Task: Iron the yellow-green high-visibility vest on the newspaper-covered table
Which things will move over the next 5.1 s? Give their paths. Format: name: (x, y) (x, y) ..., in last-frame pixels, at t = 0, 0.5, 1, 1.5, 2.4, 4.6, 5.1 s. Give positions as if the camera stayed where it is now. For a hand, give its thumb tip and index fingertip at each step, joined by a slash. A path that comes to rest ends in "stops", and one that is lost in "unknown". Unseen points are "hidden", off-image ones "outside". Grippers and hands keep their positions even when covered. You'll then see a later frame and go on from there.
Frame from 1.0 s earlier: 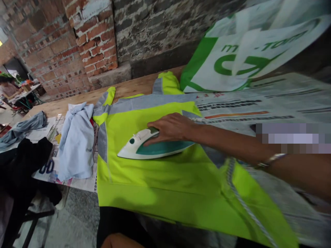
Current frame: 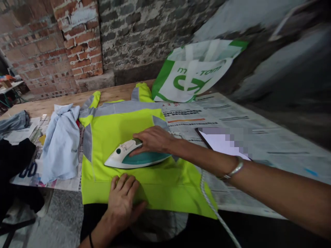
white and teal clothes iron: (138, 155) (130, 151) (135, 132) (134, 116) (137, 151) hidden (138, 156)
left hand: (144, 202)/(139, 183) (137, 190)/(137, 177) (141, 192)/(139, 179) (145, 194)/(141, 180) (140, 190)/(138, 179) (148, 199)/(142, 183) (144, 195)/(139, 183)
right hand: (129, 153)/(137, 145) (113, 144)/(127, 139) (122, 126)/(135, 121) (121, 113)/(135, 106) (124, 146)/(137, 138) unknown

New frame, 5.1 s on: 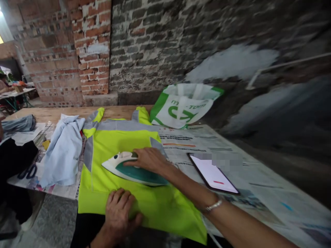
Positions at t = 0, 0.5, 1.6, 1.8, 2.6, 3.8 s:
white and teal clothes iron: (136, 170) (132, 148) (135, 170) (134, 169) (127, 139) (125, 135)
left hand: (139, 211)/(135, 197) (138, 207)/(136, 195) (146, 206)/(141, 195) (156, 207)/(152, 196) (150, 197)/(152, 192) (153, 198)/(153, 193)
right hand: (124, 161)/(135, 158) (120, 140)/(131, 139) (124, 163)/(135, 158) (124, 161)/(135, 155) (118, 134)/(129, 130) (117, 128)/(126, 125)

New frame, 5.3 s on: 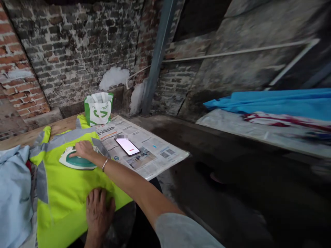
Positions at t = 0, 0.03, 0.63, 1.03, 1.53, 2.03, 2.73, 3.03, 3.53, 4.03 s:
white and teal clothes iron: (79, 159) (79, 161) (79, 158) (76, 152) (82, 171) (77, 151) (83, 172) (79, 158) (78, 157) (81, 162)
right hand: (68, 157)/(77, 150) (69, 158)/(78, 151) (69, 155)/(78, 150) (67, 150)/(75, 144) (72, 168)/(81, 159) (68, 148)/(75, 144) (73, 170)/(82, 160) (68, 155)/(77, 150) (68, 155)/(77, 148) (70, 159)/(79, 152)

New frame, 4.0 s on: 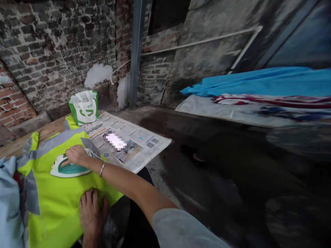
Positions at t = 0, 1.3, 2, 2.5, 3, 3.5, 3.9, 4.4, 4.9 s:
white and teal clothes iron: (72, 167) (65, 160) (71, 170) (68, 164) (68, 160) (72, 176) (72, 165) (68, 164) (74, 174)
right hand: (60, 165)/(69, 157) (53, 157)/(61, 153) (60, 168)/(69, 161) (57, 164)/(66, 155) (57, 159)/(66, 154) (62, 175)/(70, 162) (60, 163)/(69, 156) (56, 164)/(65, 154) (63, 173)/(72, 162)

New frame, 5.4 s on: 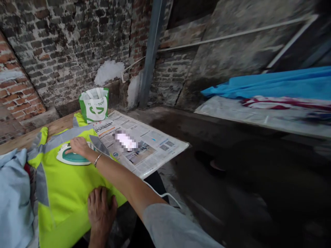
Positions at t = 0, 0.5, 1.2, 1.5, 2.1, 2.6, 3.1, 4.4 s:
white and teal clothes iron: (74, 155) (83, 177) (76, 161) (82, 180) (73, 153) (81, 175) (76, 154) (75, 154)
left hand: (107, 195)/(106, 190) (107, 196)/(105, 189) (107, 196)/(106, 190) (107, 196)/(106, 190) (107, 195)/(104, 188) (107, 194)/(101, 184) (107, 194)/(102, 184) (108, 195)/(104, 184)
right hand: (64, 152)/(72, 146) (73, 176)/(81, 164) (67, 161)/(74, 152) (76, 177)/(80, 166) (62, 149)/(69, 145) (71, 173)/(79, 161) (67, 151)/(75, 145) (65, 153)/(74, 146)

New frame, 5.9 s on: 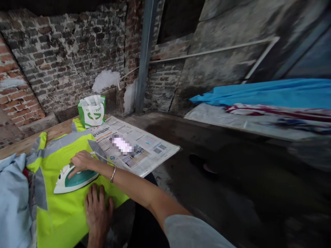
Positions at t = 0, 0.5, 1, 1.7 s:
white and teal clothes iron: (76, 178) (71, 160) (77, 174) (73, 158)
right hand: (68, 178)/(75, 166) (61, 158)/(69, 152) (66, 173)/(75, 162) (63, 156)/(71, 150)

